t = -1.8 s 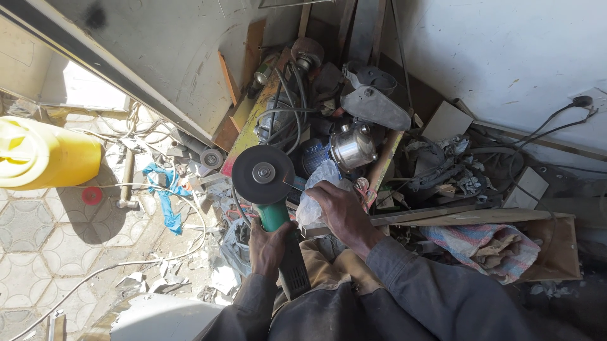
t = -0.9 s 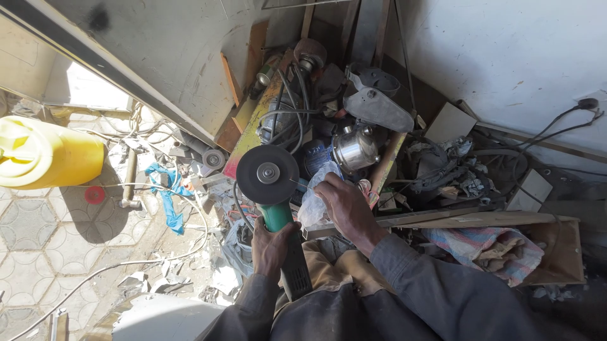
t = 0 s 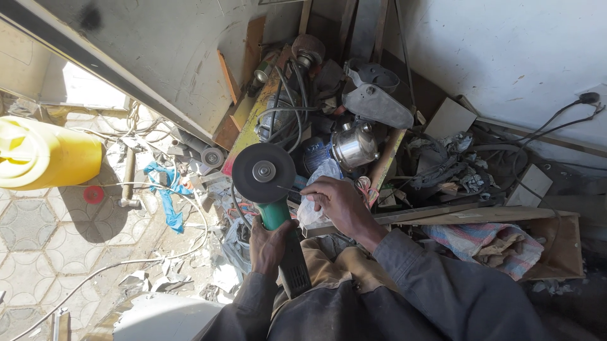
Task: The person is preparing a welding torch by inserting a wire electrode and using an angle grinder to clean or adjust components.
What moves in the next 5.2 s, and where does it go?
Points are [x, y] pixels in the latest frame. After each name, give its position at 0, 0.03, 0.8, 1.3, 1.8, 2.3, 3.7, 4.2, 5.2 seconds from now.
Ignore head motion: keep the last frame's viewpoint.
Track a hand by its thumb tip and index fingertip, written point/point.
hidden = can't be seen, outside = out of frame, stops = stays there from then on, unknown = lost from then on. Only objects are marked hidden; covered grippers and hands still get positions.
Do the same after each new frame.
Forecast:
thin metal wire electrode: [292, 190] [293, 189] [301, 182] [299, 184] [301, 180] [300, 185] [299, 193] [297, 191] [296, 198]
right hand: [311, 195]/[303, 195] [311, 193]/[305, 191] [314, 191]/[312, 194] [316, 196]/[307, 194] [314, 190]/[310, 185] [312, 193]/[311, 198] [311, 199]/[307, 200] [313, 198]/[308, 199] [317, 202]/[311, 207]

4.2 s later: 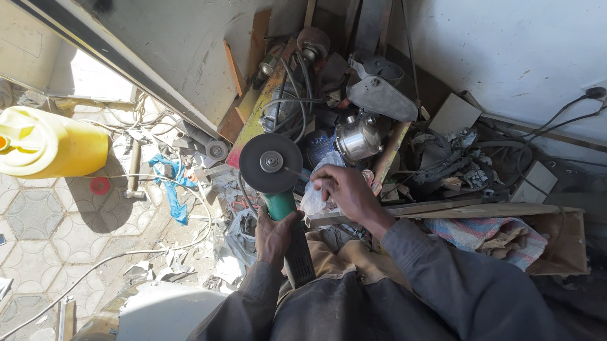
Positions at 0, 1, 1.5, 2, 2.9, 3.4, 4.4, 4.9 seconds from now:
green and black angle grinder: [280, 204] [281, 205] [281, 204] [282, 204] [284, 204] [286, 203] [285, 202] [251, 171]
thin metal wire electrode: [301, 175] [299, 183] [308, 178] [303, 184] [310, 178] [314, 172] [309, 177] [311, 209]
left hand: [307, 212]/[282, 209] [308, 211]/[284, 208] [310, 211]/[284, 209] [310, 212]/[284, 209] [312, 211]/[286, 209] [314, 211]/[289, 208] [315, 211]/[289, 208] [278, 171]/[270, 179]
right hand: [316, 182]/[311, 184] [320, 187]/[314, 192] [320, 185]/[318, 189] [320, 192]/[315, 196] [322, 188]/[320, 192] [323, 181]/[324, 182] [325, 183]/[319, 184] [316, 235]/[316, 222]

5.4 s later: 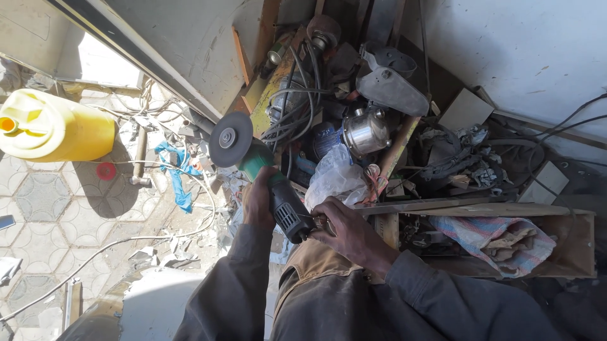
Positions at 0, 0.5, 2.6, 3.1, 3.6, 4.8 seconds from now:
green and black angle grinder: [258, 165] [261, 166] [267, 87] stops
thin metal wire electrode: [315, 215] hidden hidden hidden [361, 151] outside
left hand: [281, 166]/[276, 175] [283, 165]/[279, 176] [274, 95]/[265, 89] [271, 95]/[258, 88] [288, 94]/[292, 92] outside

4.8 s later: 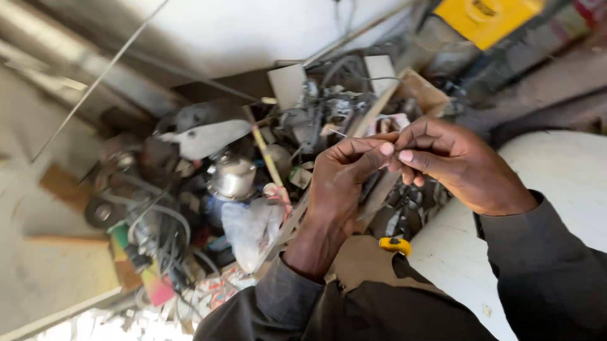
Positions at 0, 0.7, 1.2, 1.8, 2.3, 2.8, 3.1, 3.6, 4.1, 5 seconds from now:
thin metal wire electrode: [368, 144] [485, 39] [460, 68] [461, 81] [451, 90] [320, 295] outside outside outside hidden
left hand: [391, 149]/[392, 150] [509, 50]/[506, 47] [481, 72]/[477, 70] [473, 77]/[465, 90] [462, 93]/[453, 94] [345, 287]/[333, 286] outside outside outside unknown
right hand: [408, 157]/[390, 151] [526, 62]/[509, 64] [509, 81]/[492, 82] [519, 80]/[502, 82] [505, 102]/[491, 97] [386, 261]/[369, 265] outside outside outside unknown

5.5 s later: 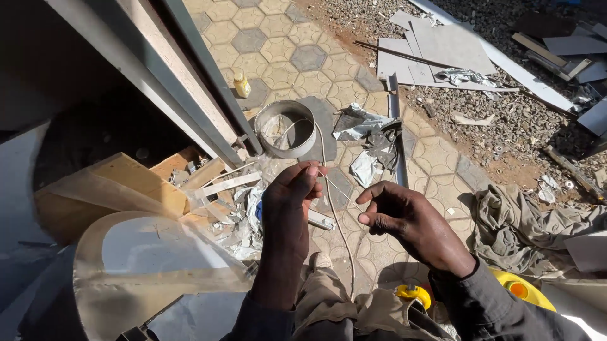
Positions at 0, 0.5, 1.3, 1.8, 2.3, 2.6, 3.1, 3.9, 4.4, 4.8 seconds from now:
thin metal wire electrode: [340, 190] [311, 133] [274, 131] [263, 150] [234, 154] [219, 149] [180, 182] outside outside hidden
left hand: [315, 169]/[319, 164] [289, 119]/[279, 112] [232, 112]/[245, 110] [210, 131]/[216, 129] [202, 138]/[216, 141] [172, 157]/[174, 150] [183, 188]/[172, 173] outside outside unknown
right hand: [360, 219]/[359, 204] [335, 159]/[338, 158] [302, 155]/[307, 155] [288, 168]/[291, 168] [264, 165]/[270, 172] [252, 151]/[249, 162] [221, 184]/[214, 181] outside outside unknown

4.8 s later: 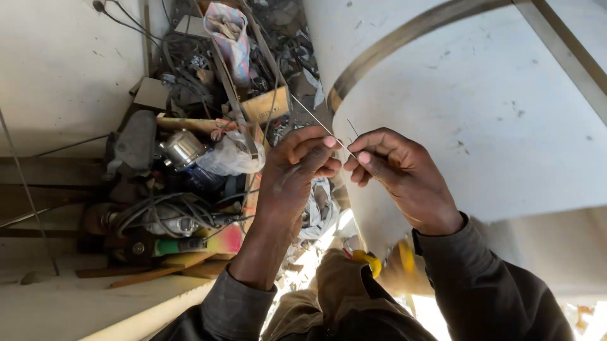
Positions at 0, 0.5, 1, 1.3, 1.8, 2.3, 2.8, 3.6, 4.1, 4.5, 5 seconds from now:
thin metal wire electrode: [325, 129] outside outside outside outside outside outside outside outside outside outside
left hand: [330, 141]/[327, 129] outside outside outside outside outside outside outside outside outside outside
right hand: [360, 153]/[352, 145] outside outside outside outside outside outside outside outside outside outside

